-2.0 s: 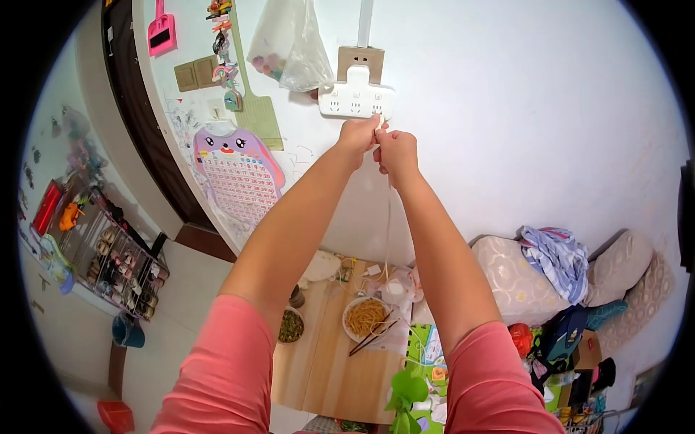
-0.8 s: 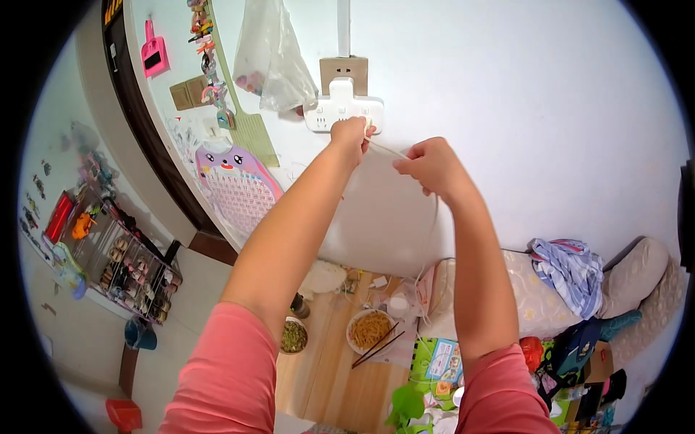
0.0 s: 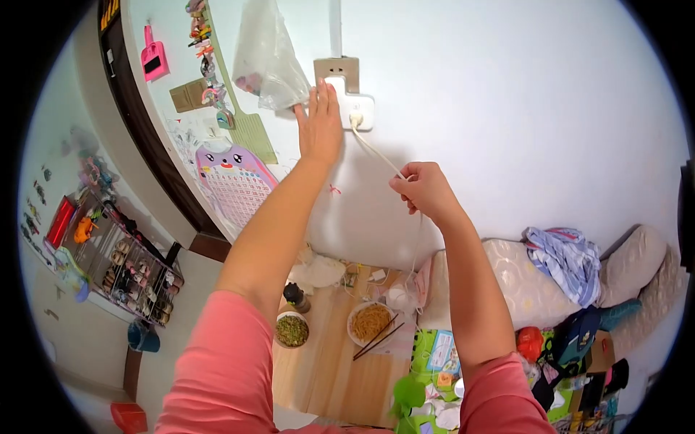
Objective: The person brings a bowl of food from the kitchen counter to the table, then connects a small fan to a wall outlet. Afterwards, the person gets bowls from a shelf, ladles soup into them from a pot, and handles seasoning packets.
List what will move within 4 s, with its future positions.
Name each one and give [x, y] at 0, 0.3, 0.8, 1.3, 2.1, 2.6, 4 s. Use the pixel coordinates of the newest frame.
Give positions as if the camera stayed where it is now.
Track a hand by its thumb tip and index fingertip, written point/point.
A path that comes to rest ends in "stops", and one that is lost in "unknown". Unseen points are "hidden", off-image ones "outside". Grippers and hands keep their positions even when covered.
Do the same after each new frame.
white power cord with plug: [417, 201] [442, 256] [478, 342] [441, 374] [427, 377] [447, 374] hidden
left hand: [328, 116]/[329, 86] [356, 197]/[362, 170] [439, 367]/[445, 354] [375, 371]/[375, 370] [354, 402]/[353, 402] [415, 386]/[417, 382] [309, 433]/outside
right hand: [396, 185]/[398, 190] [434, 266]/[434, 268] [482, 355]/[484, 351] [440, 383]/[439, 380] [446, 368]/[452, 367] [454, 378]/[449, 374] outside

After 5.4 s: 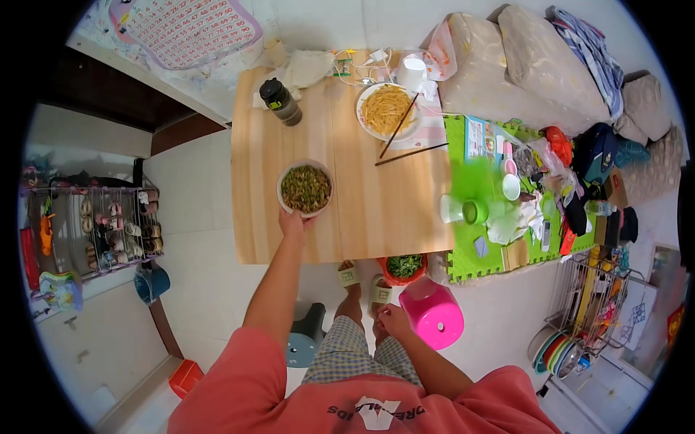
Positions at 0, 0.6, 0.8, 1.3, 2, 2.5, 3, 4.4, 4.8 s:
left hand: [298, 210]/[290, 198] [307, 222]/[312, 218] [313, 231]/[318, 228] [447, 367]/[452, 360] outside [563, 432]/[563, 431] [595, 408]/[595, 407] [651, 323]/[650, 322] [650, 330]/[649, 330]
right hand: [381, 315]/[379, 312] [378, 320]/[377, 318] [375, 319]/[374, 318] [451, 360]/[449, 354] outside [563, 432]/[563, 431] [596, 408]/[596, 407] [652, 322]/[651, 322] [651, 325]/[650, 325]

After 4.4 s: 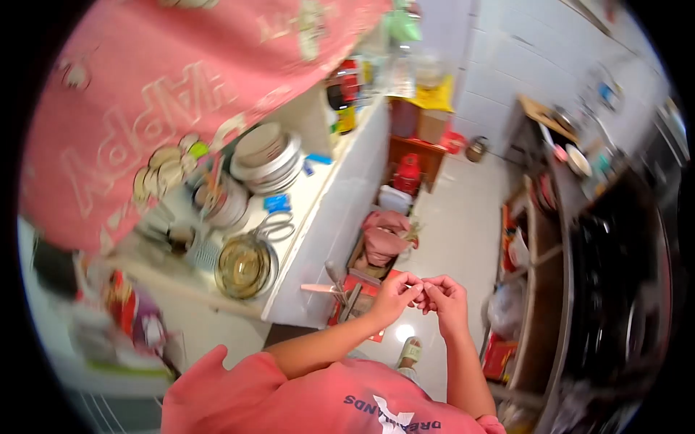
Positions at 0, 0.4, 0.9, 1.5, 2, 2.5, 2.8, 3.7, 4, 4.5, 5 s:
stack of amber glass bowls: [243, 266] [243, 266] [243, 266] [242, 266] [243, 268] [235, 255] [235, 254] [238, 267] [238, 267] [238, 267] hidden
blue and white floral bowl: [251, 271] [251, 271] [251, 271] [251, 271] [249, 272] [269, 277] [279, 294] [291, 284] [340, 222] [587, 269] [623, 311]
left hand: [419, 288]/[421, 289] [343, 260]/[350, 274] [291, 278]/[296, 279] [270, 291]/[265, 296] [264, 285]/[253, 290] [275, 297]/[268, 291] [285, 316]/[276, 310] [278, 327]/[264, 304] [325, 273]/[311, 242] [569, 274]/[566, 264] [619, 295]/[617, 302]
right hand: [429, 284]/[425, 285] [360, 245]/[359, 252] [286, 234]/[286, 241] [262, 253]/[262, 258] [262, 254]/[258, 258] [257, 241]/[252, 246] [256, 245]/[252, 249] [264, 228]/[272, 243] [383, 180]/[369, 192] [608, 272]/[594, 267] [627, 340]/[628, 348]

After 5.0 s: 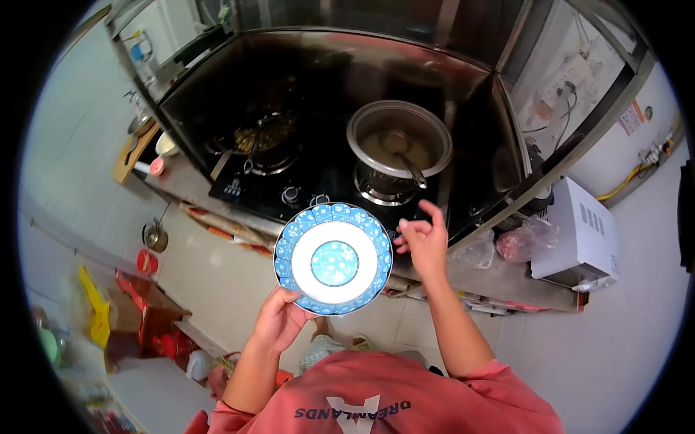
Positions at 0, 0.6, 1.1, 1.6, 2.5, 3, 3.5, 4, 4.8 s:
blue and white floral bowl: [333, 259] [315, 170] [321, 155] [339, 150] [369, 102] [373, 104] [363, 113] [347, 123] [337, 138]
steel ladle: [406, 158] [407, 128] [409, 133] [425, 130] [422, 78] [398, 98] [449, 116] [440, 145] [428, 119]
left hand: [292, 289]/[310, 271] [278, 196]/[292, 180] [286, 176]/[296, 166] [300, 168]/[311, 158] [346, 120]/[351, 122] [346, 123]/[353, 126] [334, 133]/[338, 133] [316, 144]/[321, 139] [303, 155]/[314, 155]
right hand: [402, 222]/[418, 206] [422, 130]/[425, 135] [431, 137]/[428, 137] [460, 133]/[454, 136] [478, 90]/[472, 88] [425, 151]/[422, 129] [454, 139]/[457, 130] [451, 143]/[449, 145] [462, 118]/[457, 121]

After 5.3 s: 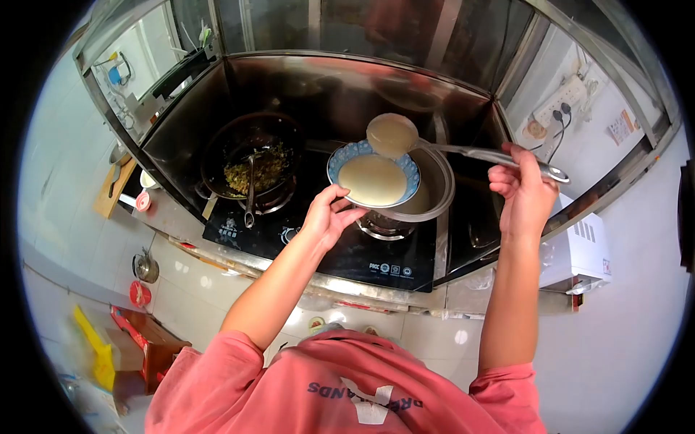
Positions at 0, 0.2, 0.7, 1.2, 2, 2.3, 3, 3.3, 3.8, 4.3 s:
blue and white floral bowl: [374, 175] [379, 168] [383, 170] [356, 177] [344, 196] [350, 200] [375, 167] [373, 165] [364, 169] [348, 180]
steel ladle: [456, 150] [451, 164] [418, 196] [441, 194] [434, 207] [453, 181] [463, 157] [451, 158] [464, 172] [421, 202]
left hand: [344, 188]/[351, 185] [350, 183]/[356, 181] [356, 185]/[360, 182] [329, 197]/[334, 192] [313, 218]/[319, 213] [319, 219]/[324, 211] [346, 184]/[352, 180] [346, 183]/[350, 179] [338, 189]/[340, 184] [321, 201]/[325, 197]
right hand: [522, 148]/[508, 147] [497, 172]/[489, 166] [443, 241]/[445, 225] [449, 202]/[453, 195] [462, 204]/[456, 203] [486, 178]/[478, 178] [508, 166]/[498, 161] [477, 208]/[481, 190] [492, 192]/[490, 183] [434, 200]/[432, 196]

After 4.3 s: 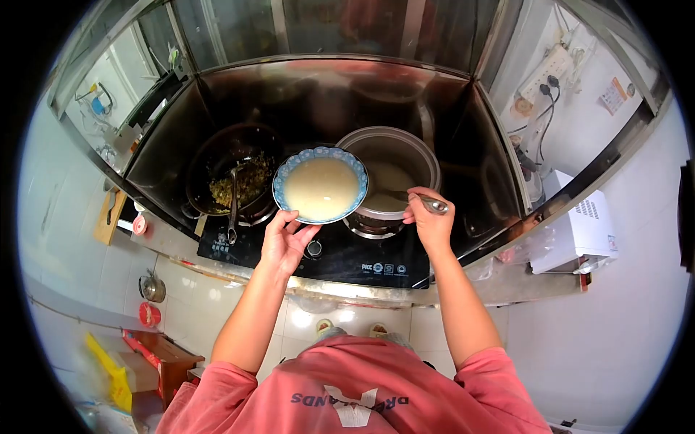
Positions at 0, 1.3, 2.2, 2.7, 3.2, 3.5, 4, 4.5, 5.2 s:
blue and white floral bowl: [320, 186] [338, 168] [322, 194] [318, 222] [287, 307] [264, 392] outside outside hidden
steel ladle: [404, 197] [422, 141] [414, 194] [408, 201] [408, 201] [408, 201] hidden hidden hidden
left hand: [294, 211]/[299, 205] [312, 191]/[317, 186] [295, 222]/[302, 212] [285, 255]/[293, 239] [274, 351]/[270, 326] [273, 432]/[262, 411] outside outside unknown
right hand: [413, 196]/[411, 192] [462, 147]/[457, 141] [435, 187]/[432, 186] [380, 255]/[378, 242] [337, 311]/[323, 281] [308, 384]/[285, 360] outside outside unknown

